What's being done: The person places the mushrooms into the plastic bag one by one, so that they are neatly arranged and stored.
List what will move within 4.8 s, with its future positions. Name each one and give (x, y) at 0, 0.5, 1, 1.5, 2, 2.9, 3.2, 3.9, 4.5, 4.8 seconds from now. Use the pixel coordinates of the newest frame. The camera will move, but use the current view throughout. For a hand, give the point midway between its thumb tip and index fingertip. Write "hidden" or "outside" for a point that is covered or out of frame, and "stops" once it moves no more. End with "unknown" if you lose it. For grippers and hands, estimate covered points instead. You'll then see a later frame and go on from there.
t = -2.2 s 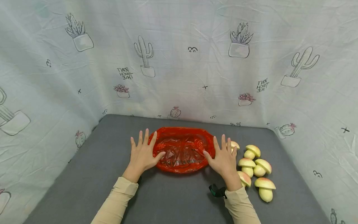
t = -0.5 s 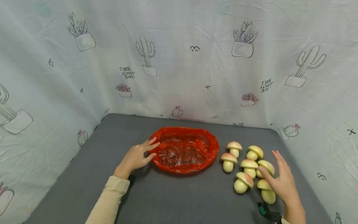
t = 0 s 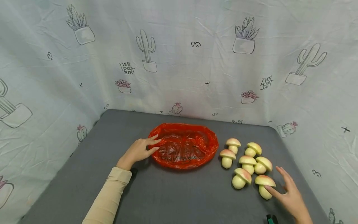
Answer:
toy mushroom with pink-tinged cap: (266, 186) (266, 186) (265, 186) (268, 185) (262, 176) (214, 153) (202, 144) (176, 137) (168, 139) (168, 139)
right hand: (272, 176) (264, 183) (263, 185) (267, 184) (263, 178) (213, 153) (199, 144) (172, 136) (165, 139) (164, 139)

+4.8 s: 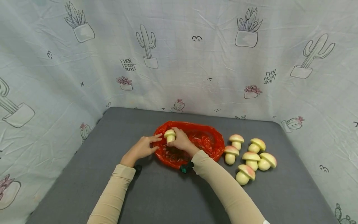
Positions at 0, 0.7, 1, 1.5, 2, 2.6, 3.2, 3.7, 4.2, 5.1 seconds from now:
toy mushroom with pink-tinged cap: (245, 174) (245, 174) (245, 174) (245, 174) (245, 174) (245, 174) (245, 174) (243, 172) (243, 173) (239, 170)
right hand: (167, 136) (164, 137) (165, 138) (168, 136) (179, 133) (224, 145) (247, 169) (243, 173) (242, 174) (237, 171)

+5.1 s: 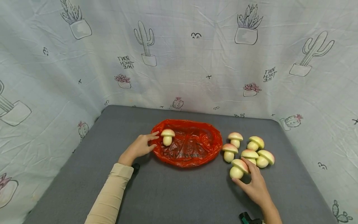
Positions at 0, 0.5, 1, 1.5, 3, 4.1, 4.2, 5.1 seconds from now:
toy mushroom with pink-tinged cap: (238, 169) (229, 159) (212, 145) (193, 137) (178, 135) stops
right hand: (236, 169) (228, 159) (210, 145) (189, 137) (175, 135) (180, 134) (182, 134) (220, 137)

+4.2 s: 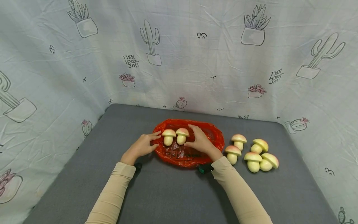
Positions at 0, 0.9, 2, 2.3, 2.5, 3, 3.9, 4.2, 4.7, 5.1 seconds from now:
toy mushroom with pink-tinged cap: (268, 162) (268, 162) (268, 162) (268, 162) (269, 162) (270, 162) (278, 160) (278, 157) (253, 150) (227, 146)
right hand: (185, 135) (223, 138) (275, 160) (273, 162) (272, 162) (272, 163) (281, 161) (280, 157) (253, 151) (227, 146)

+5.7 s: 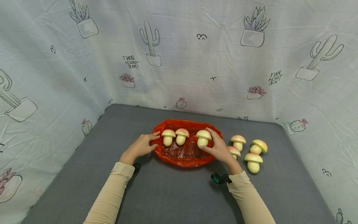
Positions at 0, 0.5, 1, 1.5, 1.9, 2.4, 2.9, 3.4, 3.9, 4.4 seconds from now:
toy mushroom with pink-tinged cap: (204, 138) (197, 136) stops
right hand: (202, 138) (195, 135) (194, 134) (193, 134) (192, 135) (194, 135) (198, 134) (210, 132) (233, 138) (254, 152)

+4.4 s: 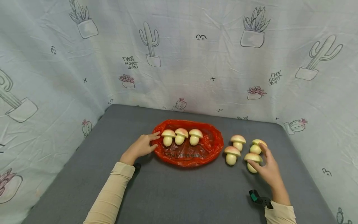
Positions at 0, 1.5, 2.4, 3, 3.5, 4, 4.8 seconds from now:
toy mushroom with pink-tinged cap: (253, 162) (255, 161) (237, 153) (221, 139) (209, 136) (208, 136) (207, 138)
right hand: (254, 152) (255, 160) (237, 153) (221, 139) (209, 135) (207, 135) (206, 137)

